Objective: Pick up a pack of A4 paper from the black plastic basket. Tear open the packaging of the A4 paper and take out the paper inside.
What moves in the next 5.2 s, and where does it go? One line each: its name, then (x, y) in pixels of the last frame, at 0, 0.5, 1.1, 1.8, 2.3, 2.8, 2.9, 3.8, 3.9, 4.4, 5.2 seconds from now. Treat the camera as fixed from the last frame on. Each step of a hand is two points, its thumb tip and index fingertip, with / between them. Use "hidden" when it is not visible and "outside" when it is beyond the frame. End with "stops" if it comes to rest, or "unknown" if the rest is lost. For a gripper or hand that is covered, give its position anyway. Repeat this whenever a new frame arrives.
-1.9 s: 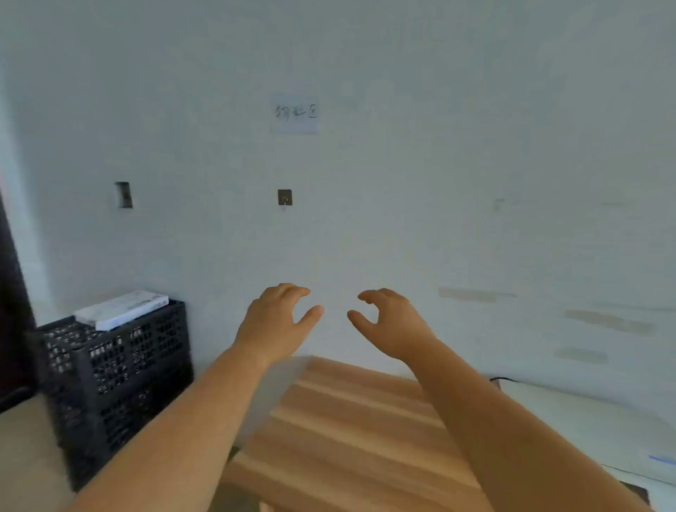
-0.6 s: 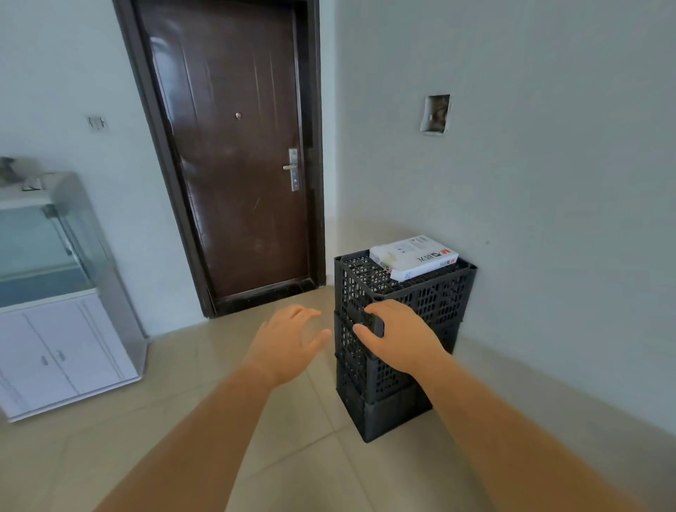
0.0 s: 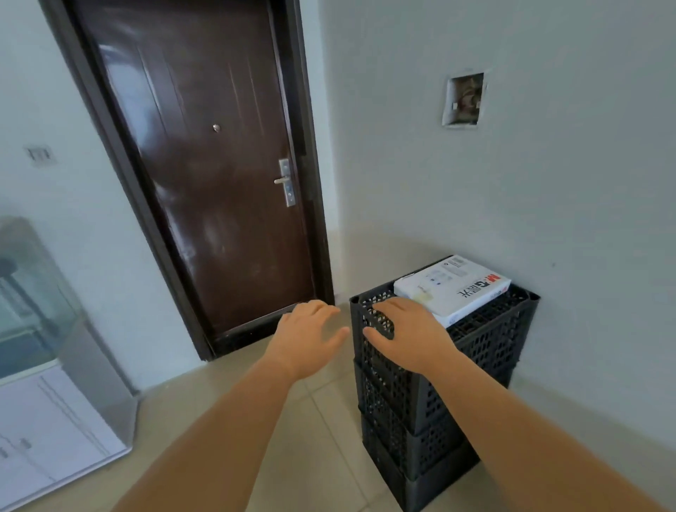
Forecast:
white M&G A4 paper pack: (452, 287) (452, 287) (452, 287) (452, 287) (448, 289) (444, 285) (444, 286) (444, 291) (444, 291) (443, 290) (441, 275)
left hand: (347, 326)/(340, 306) (384, 280)/(385, 270) (408, 276)/(413, 271) (416, 279)/(423, 277) (413, 280)/(420, 278) (413, 282)/(420, 279) (413, 288)/(422, 282) (412, 304)/(425, 287) (412, 305)/(426, 288) (408, 311)/(420, 299) (406, 280)/(413, 275)
right hand: (366, 326)/(372, 306) (393, 280)/(408, 272) (420, 283)/(435, 280) (425, 291)/(434, 294) (436, 294)/(439, 299) (413, 297)/(416, 302) (408, 303)/(409, 309) (429, 317)/(446, 301) (434, 324)/(450, 304) (436, 325)/(456, 307) (426, 287)/(443, 283)

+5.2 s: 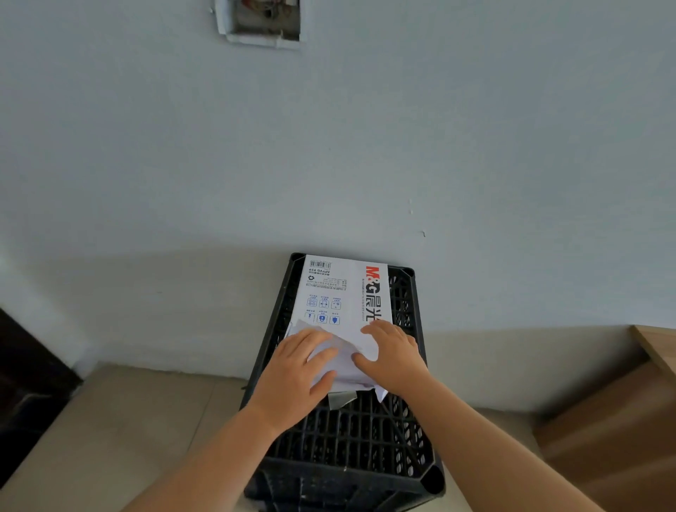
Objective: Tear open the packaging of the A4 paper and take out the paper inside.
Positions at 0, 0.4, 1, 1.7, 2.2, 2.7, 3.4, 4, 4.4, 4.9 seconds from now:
stack of white A4 sheets: (346, 372) (338, 366) (341, 368) (338, 369) (340, 377) (338, 404) (331, 424) (332, 471) outside outside
left hand: (333, 369)/(334, 350) (325, 373)/(329, 351) (323, 359)/(328, 354) (331, 355)/(335, 352) (302, 419)/(322, 388) (296, 441)/(315, 428) (280, 413)/(281, 392) (270, 490)/(283, 457) outside outside
right hand: (355, 351)/(362, 325) (354, 354)/(364, 324) (356, 352)/(370, 316) (354, 358)/(367, 318) (357, 366)/(368, 329) (390, 396)/(402, 389) (393, 453)/(385, 434) (394, 495)/(392, 474) outside outside

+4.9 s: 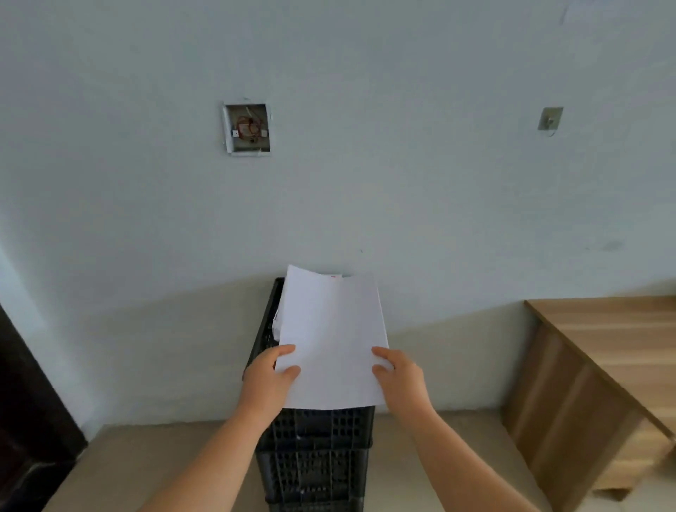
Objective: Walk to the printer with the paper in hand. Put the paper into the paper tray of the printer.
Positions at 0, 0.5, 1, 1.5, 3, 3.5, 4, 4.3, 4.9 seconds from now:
stack of white A4 sheets: (333, 340) (458, 315) outside outside outside outside outside outside outside
left hand: (297, 367)/(294, 346) (420, 331)/(420, 315) (649, 353)/(648, 335) outside outside outside outside outside outside
right hand: (381, 363)/(374, 347) (507, 356)/(505, 344) outside outside outside outside outside outside outside

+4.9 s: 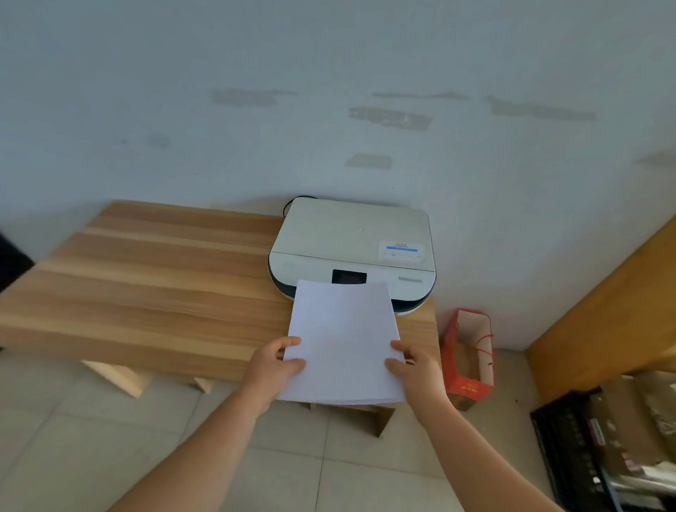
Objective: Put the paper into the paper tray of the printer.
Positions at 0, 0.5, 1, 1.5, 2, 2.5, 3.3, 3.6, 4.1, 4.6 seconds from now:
stack of white A4 sheets: (343, 341) (338, 364) (340, 373) (340, 376) (342, 374) (344, 359) (345, 339) stops
left hand: (304, 361)/(301, 339) (300, 383)/(299, 363) (294, 393)/(301, 376) (297, 395)/(303, 379) (296, 384)/(303, 370) (297, 369)/(303, 353) (300, 331)/(308, 317) (302, 330)/(309, 320) (299, 349)/(305, 338) (303, 350)/(308, 339)
right hand: (391, 358)/(392, 341) (380, 392)/(382, 373) (387, 412)/(383, 395) (388, 414)/(385, 397) (386, 416)/(383, 398) (388, 392)/(385, 375) (389, 349)/(385, 338) (389, 343)/(389, 337) (359, 369)/(360, 345) (358, 370)/(360, 347)

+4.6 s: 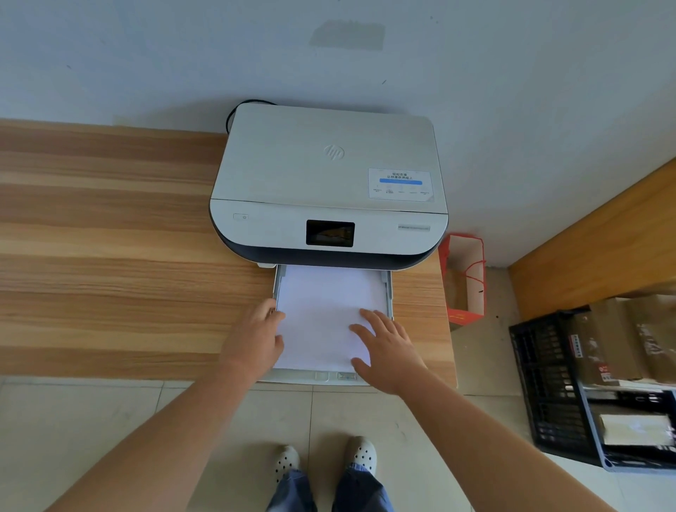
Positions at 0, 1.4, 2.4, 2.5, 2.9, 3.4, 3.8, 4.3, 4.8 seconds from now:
left hand: (277, 334)/(282, 316) (298, 361)/(319, 318) (298, 363)/(323, 319) (297, 362)/(322, 319) (293, 361)/(322, 319) (276, 297)/(267, 307) (277, 300)/(271, 309) stops
right hand: (351, 354)/(351, 320) (353, 368)/(346, 316) (352, 372)/(342, 314) (352, 371)/(342, 314) (355, 358)/(350, 311) (390, 295)/(397, 298) (396, 301)/(392, 308) stops

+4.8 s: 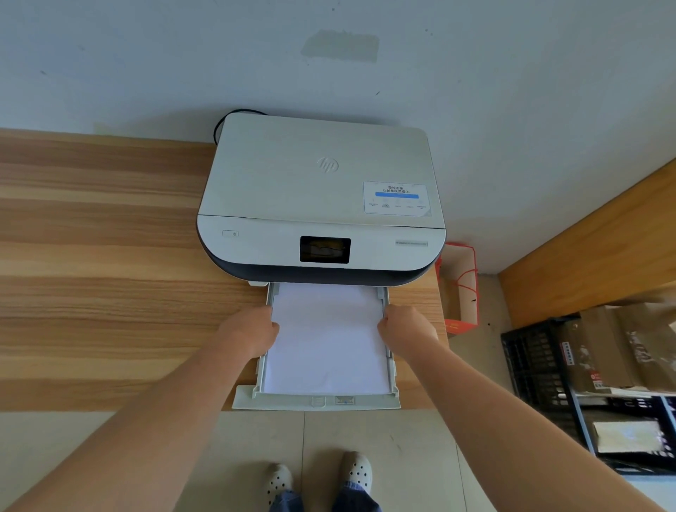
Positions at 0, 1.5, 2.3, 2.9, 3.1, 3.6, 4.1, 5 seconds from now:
stack of white A4 sheets: (326, 338) (326, 338) (326, 338) (325, 339) (325, 337) (325, 323) (327, 308) (328, 291)
printer paper tray: (326, 347) (327, 347) (325, 349) (325, 347) (325, 344) (325, 329) (327, 313) (328, 294)
left hand: (271, 319)/(268, 330) (268, 322)/(270, 327) (292, 395)/(290, 381) (287, 423)/(294, 378) (290, 409)/(293, 373) (289, 382)/(291, 330) (292, 339)/(296, 292) (294, 304)/(292, 246)
right hand: (396, 322)/(388, 324) (396, 328)/(390, 325) (371, 375)/(377, 359) (363, 417)/(356, 366) (361, 399)/(357, 352) (360, 366)/(357, 315) (363, 335)/(351, 281) (363, 305)/(361, 251)

